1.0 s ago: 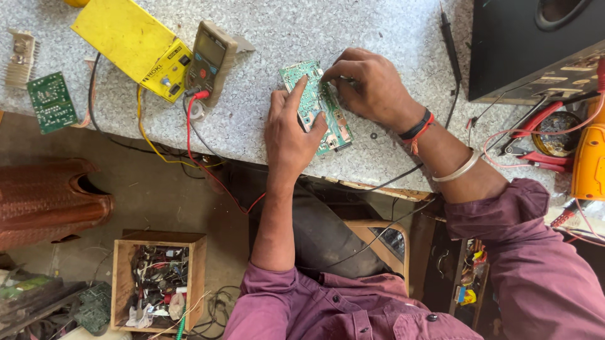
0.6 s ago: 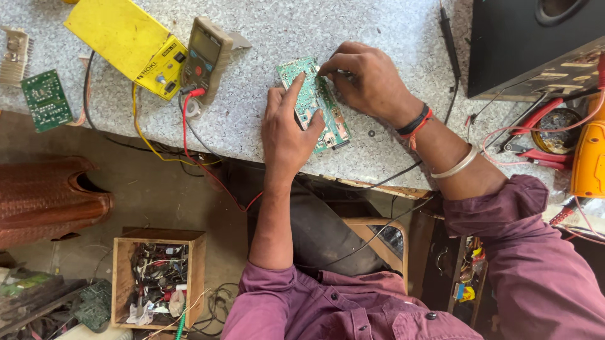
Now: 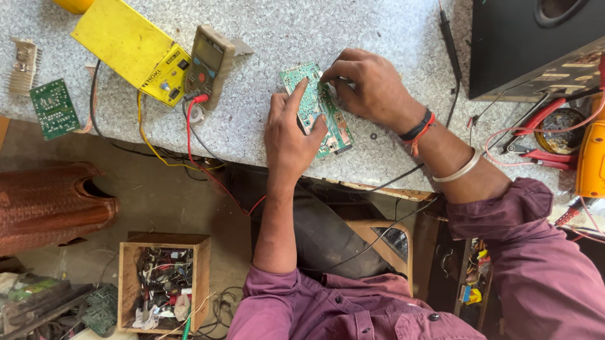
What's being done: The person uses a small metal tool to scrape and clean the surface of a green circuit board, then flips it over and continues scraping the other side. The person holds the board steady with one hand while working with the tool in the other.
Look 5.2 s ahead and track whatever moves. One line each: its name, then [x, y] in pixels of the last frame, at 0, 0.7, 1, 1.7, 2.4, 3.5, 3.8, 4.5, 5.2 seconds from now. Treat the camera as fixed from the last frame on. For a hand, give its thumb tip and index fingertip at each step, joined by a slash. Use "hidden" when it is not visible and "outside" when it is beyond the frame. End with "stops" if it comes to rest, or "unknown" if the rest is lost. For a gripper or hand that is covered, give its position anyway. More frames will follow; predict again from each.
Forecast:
small metal scraping tool: [327, 84] [327, 89] [326, 95] [328, 89] [324, 99] stops
right hand: [341, 83]/[328, 80] [336, 90]/[327, 87] [334, 95]/[326, 90] [336, 88]/[327, 86] [336, 98]/[321, 95] [339, 94]/[325, 92] [337, 98]/[323, 94] [335, 93]/[322, 89] [328, 93]/[320, 91]

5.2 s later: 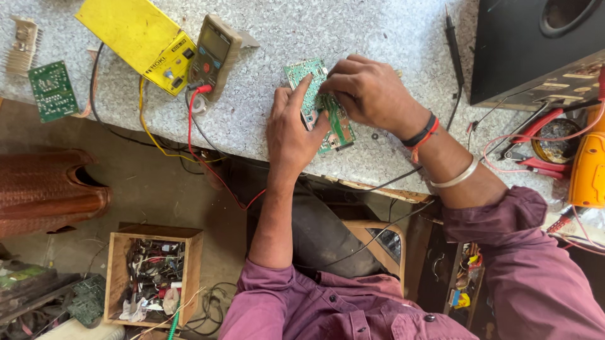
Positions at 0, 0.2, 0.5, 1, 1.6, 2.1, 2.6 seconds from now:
long green circuit board: [320, 105] [320, 105] [320, 105] [321, 104] [318, 96] [307, 89] [313, 95]
small metal scraping tool: [328, 94] [328, 92] [328, 92] [329, 92] [365, 63] [359, 75] [343, 112]
left hand: [327, 116]/[308, 73] [328, 114]/[308, 73] [327, 115]/[309, 73] [328, 116]/[308, 74] [324, 110]/[279, 58] [312, 101]/[267, 58] [314, 105]/[270, 58]
right hand: [331, 92]/[323, 90] [334, 91]/[324, 85] [336, 91]/[325, 86] [336, 92]/[326, 87] [343, 62]/[346, 42] [336, 80]/[334, 60] [335, 112]/[311, 85]

